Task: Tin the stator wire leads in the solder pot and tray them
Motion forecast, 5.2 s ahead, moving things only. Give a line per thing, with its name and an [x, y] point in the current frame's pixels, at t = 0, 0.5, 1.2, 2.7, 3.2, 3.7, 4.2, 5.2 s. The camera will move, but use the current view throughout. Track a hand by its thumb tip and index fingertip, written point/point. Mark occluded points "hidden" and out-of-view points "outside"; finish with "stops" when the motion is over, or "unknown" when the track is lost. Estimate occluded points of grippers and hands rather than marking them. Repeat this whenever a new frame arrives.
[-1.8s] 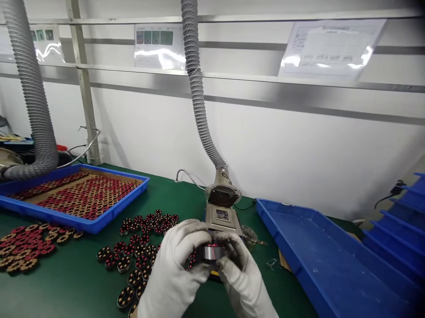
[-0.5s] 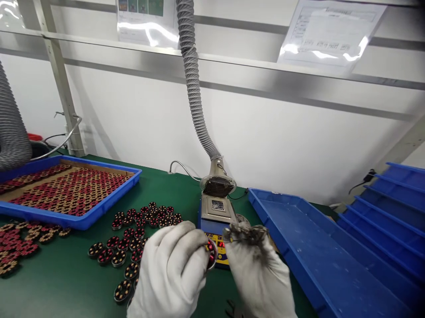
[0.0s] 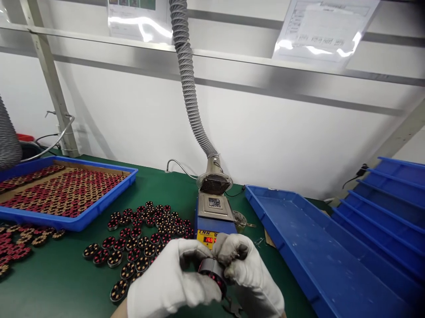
metal ring stator with red windings: [212, 276] [204, 251] [201, 238] [191, 242] [191, 244] [197, 245] [194, 245] [202, 244]
left hand: [212, 280]/[207, 253] [195, 247]/[202, 249] [202, 257]/[204, 231] [188, 242]/[193, 242] [176, 235]/[183, 235] [199, 271]/[199, 233] [164, 232]/[172, 225] [182, 241]/[184, 214]
right hand: [229, 276]/[225, 262] [249, 225]/[251, 223] [207, 244]/[205, 225] [196, 245]/[197, 222] [202, 245]/[194, 230] [212, 242]/[203, 233] [207, 242]/[194, 230] [192, 251]/[215, 231]

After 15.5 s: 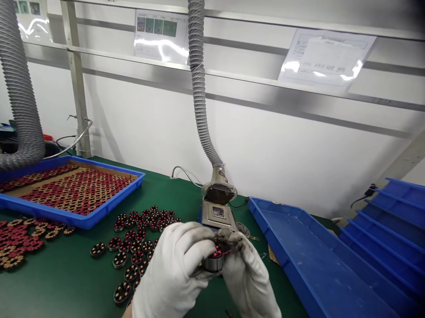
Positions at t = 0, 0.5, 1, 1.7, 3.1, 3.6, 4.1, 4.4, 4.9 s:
metal ring stator with red windings: [214, 258] [210, 250] [206, 247] [211, 245] [198, 248] [202, 250] [200, 245] [199, 244] [201, 252]
left hand: [207, 255]/[217, 247] [201, 250]/[212, 242] [195, 244]/[206, 242] [206, 255]/[212, 241] [198, 244]/[201, 231] [190, 245]/[203, 236] [196, 241]/[200, 237] [193, 243]/[200, 231] [195, 251]/[202, 242]
right hand: [236, 246]/[230, 239] [227, 246]/[228, 229] [212, 249]/[211, 229] [218, 244]/[211, 233] [208, 243]/[202, 232] [211, 245]/[207, 231] [202, 246]/[202, 233] [205, 242]/[199, 232] [206, 247]/[201, 232]

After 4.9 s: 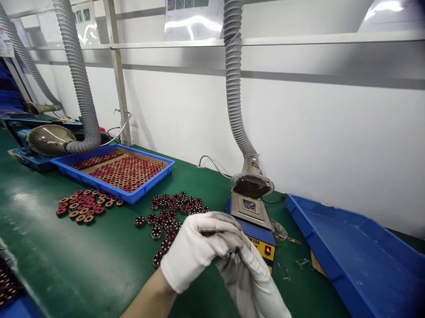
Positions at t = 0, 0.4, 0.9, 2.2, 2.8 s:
metal ring stator with red windings: [235, 245] [242, 237] [242, 237] [236, 241] [250, 232]
left hand: [229, 242]/[238, 235] [236, 255]/[245, 223] [240, 251]/[244, 227] [210, 231]/[220, 232] [217, 227]/[225, 226]
right hand: [241, 241]/[235, 224] [257, 234]/[238, 224] [261, 232]/[247, 227] [245, 249]/[242, 224] [238, 237]/[257, 225]

